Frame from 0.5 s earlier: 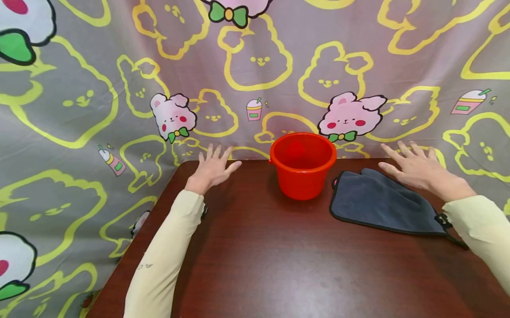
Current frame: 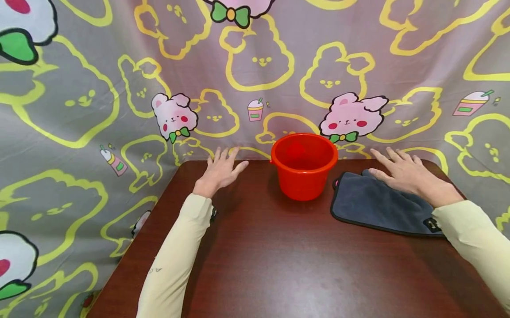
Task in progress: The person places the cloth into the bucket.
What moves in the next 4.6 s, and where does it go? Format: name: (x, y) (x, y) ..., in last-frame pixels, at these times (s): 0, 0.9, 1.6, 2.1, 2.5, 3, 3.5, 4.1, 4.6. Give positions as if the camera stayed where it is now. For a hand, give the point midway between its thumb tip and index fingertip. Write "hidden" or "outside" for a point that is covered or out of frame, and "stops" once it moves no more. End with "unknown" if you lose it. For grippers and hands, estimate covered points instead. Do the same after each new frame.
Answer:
gray and pink cloth: (382, 204) (382, 204) (371, 205) (368, 205) (373, 194) (369, 176) (369, 151) (369, 121) (360, 106)
left hand: (243, 154) (261, 150) (270, 151) (275, 155) stops
right hand: (372, 160) (363, 178) (354, 195) (360, 193) (369, 175) (380, 161) (391, 142) (396, 115) (385, 101)

